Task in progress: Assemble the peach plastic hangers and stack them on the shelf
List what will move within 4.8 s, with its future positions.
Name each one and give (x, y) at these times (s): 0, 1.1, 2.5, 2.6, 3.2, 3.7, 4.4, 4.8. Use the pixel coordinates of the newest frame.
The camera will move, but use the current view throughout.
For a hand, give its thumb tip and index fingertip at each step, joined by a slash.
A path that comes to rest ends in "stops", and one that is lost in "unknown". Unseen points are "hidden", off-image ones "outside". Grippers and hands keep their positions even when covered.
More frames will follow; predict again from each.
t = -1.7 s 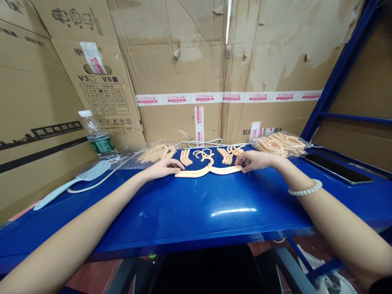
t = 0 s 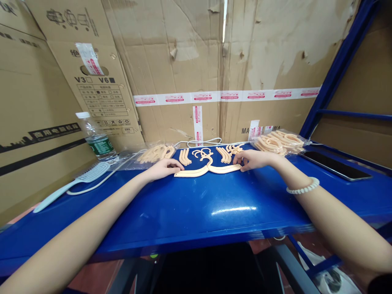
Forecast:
peach plastic hanger arm: (181, 158) (181, 158) (181, 158) (180, 157) (179, 145) (196, 153) (180, 163) (183, 166)
peach plastic hanger hook: (205, 151) (205, 151) (204, 151) (203, 151) (197, 141) (210, 138) (212, 149) (210, 152)
left hand: (182, 170)/(183, 170) (182, 170)/(183, 170) (178, 165)/(184, 166) (179, 164)/(183, 166) (179, 156)/(182, 158) (193, 164)/(193, 152) (200, 170)/(192, 168) (201, 171)/(194, 172)
right hand: (243, 171)/(235, 166) (243, 171)/(234, 166) (209, 156)/(203, 155) (208, 156)/(204, 157) (206, 148)/(202, 149) (214, 153)/(215, 147) (210, 162)/(210, 163) (208, 166)/(208, 166)

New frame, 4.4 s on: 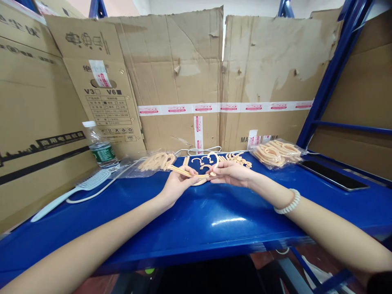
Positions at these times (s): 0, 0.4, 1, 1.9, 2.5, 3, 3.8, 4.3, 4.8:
peach plastic hanger hook: (213, 158) (211, 161) (211, 161) (210, 162) (202, 165) (203, 165) (200, 164) (193, 176) (194, 180)
peach plastic hanger arm: (222, 161) (222, 161) (222, 161) (222, 161) (222, 161) (223, 161) (211, 161) stops
left hand: (201, 178)/(194, 177) (202, 180)/(195, 181) (203, 180)/(196, 182) (200, 177)/(193, 172) (206, 184)/(203, 180) (208, 185)/(206, 182) (206, 185)/(203, 181) (207, 187)/(202, 182) (207, 190)/(203, 184)
right hand: (211, 171)/(211, 171) (209, 175)/(209, 175) (206, 175)/(210, 174) (204, 177)/(205, 176) (220, 154)/(220, 158) (221, 163)/(220, 164) (211, 171)/(213, 156) (208, 178)/(205, 170) (207, 179)/(205, 172)

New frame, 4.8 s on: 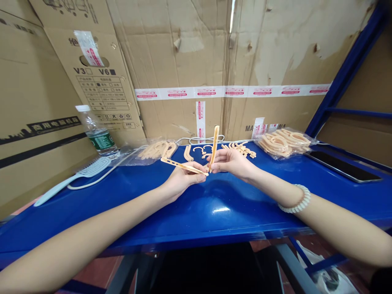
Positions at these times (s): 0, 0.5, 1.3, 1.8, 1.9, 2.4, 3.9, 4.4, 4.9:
peach plastic hanger arm: (183, 166) (184, 167) (185, 165) (180, 156) (179, 153) (193, 162) (200, 168) (197, 165) (197, 166)
peach plastic hanger hook: (195, 168) (196, 167) (194, 161) (207, 147) (200, 144) (210, 150) (209, 157) (206, 155) (206, 154)
peach plastic hanger arm: (214, 149) (212, 152) (213, 155) (226, 156) (223, 157) (229, 163) (224, 166) stops
left hand: (209, 179)/(205, 173) (210, 180)/(204, 173) (208, 177)/(203, 172) (200, 163)/(195, 160) (196, 159)/(192, 157) (184, 162)/(181, 160) (194, 175)/(196, 173) (190, 171)/(191, 171) (189, 173)/(193, 169)
right hand: (209, 168)/(207, 160) (208, 174)/(206, 169) (204, 179)/(205, 172) (217, 169)/(215, 163) (226, 163)/(223, 158) (241, 166)/(242, 163) (237, 171)/(233, 169) (234, 166)/(229, 165) (241, 169)/(228, 161)

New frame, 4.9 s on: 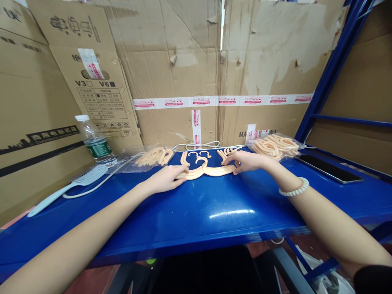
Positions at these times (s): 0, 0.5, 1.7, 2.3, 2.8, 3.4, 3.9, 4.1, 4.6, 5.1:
peach plastic hanger arm: (183, 158) (183, 158) (183, 158) (183, 158) (183, 158) (183, 158) (180, 159) (180, 160) (187, 146) (189, 157)
peach plastic hanger hook: (193, 154) (193, 154) (193, 154) (193, 154) (193, 154) (193, 154) (193, 154) (190, 147) (211, 142) (210, 149)
left hand: (185, 178)/(190, 175) (183, 177)/(186, 175) (176, 170)/(179, 172) (176, 171)/(178, 172) (176, 171)/(178, 173) (179, 164)/(184, 163) (177, 165)/(183, 166) (178, 165)/(184, 167) (188, 159)/(191, 160) (199, 170)/(182, 169)
right hand: (235, 174)/(223, 166) (237, 168)/(230, 170) (237, 165)/(231, 169) (236, 166)/(231, 169) (236, 166)/(231, 170) (202, 155)/(203, 155) (196, 159)/(197, 157) (195, 152)/(199, 149) (210, 151)/(218, 153) (204, 163)/(208, 164)

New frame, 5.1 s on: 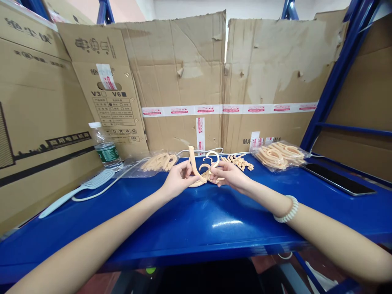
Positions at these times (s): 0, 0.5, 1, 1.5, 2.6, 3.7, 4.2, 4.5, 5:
peach plastic hanger arm: (194, 165) (187, 171) (188, 173) (188, 172) (191, 171) (186, 171) stops
peach plastic hanger hook: (214, 157) (212, 162) (210, 162) (211, 161) (201, 164) (199, 165) (195, 171) (195, 172) (194, 175)
peach plastic hanger arm: (223, 159) (223, 159) (223, 159) (223, 159) (225, 162) (216, 156) (216, 162) (214, 165) (213, 172)
left hand: (202, 177)/(186, 176) (203, 178)/(196, 176) (206, 181)/(199, 181) (207, 181)/(199, 178) (207, 180)/(200, 177) (206, 181)/(200, 175) (206, 183)/(196, 175) (207, 186)/(196, 177) (205, 189)/(195, 179)
right hand: (208, 170)/(212, 171) (209, 175)/(210, 176) (209, 175)/(212, 176) (207, 175)/(211, 174) (227, 170)/(224, 171) (215, 168)/(218, 153) (208, 178)/(207, 172) (207, 183)/(204, 176) (205, 191)/(204, 184)

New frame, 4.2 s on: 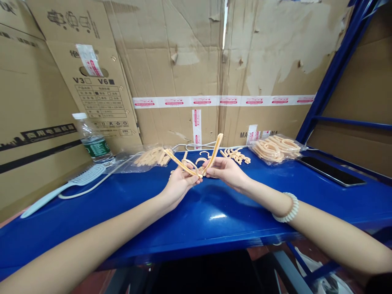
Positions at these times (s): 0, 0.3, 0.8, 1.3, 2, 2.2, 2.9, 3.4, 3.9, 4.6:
peach plastic hanger arm: (182, 166) (183, 166) (181, 168) (180, 164) (179, 156) (185, 169) (192, 172) stops
peach plastic hanger hook: (192, 165) (192, 166) (190, 169) (191, 159) (203, 146) (207, 155) (203, 160) stops
peach plastic hanger arm: (214, 155) (212, 158) (211, 165) (214, 158) (218, 165) (220, 170) stops
left hand: (203, 177)/(192, 169) (204, 180)/(192, 172) (202, 183)/(191, 174) (204, 176)/(190, 169) (180, 158)/(178, 153) (182, 170)/(180, 167) (182, 184)/(178, 183) stops
right hand: (205, 172)/(204, 166) (204, 177)/(201, 171) (202, 186)/(201, 178) (200, 177)/(203, 172) (230, 168)/(231, 164) (237, 173)/(236, 171) (235, 182)/(235, 179) stops

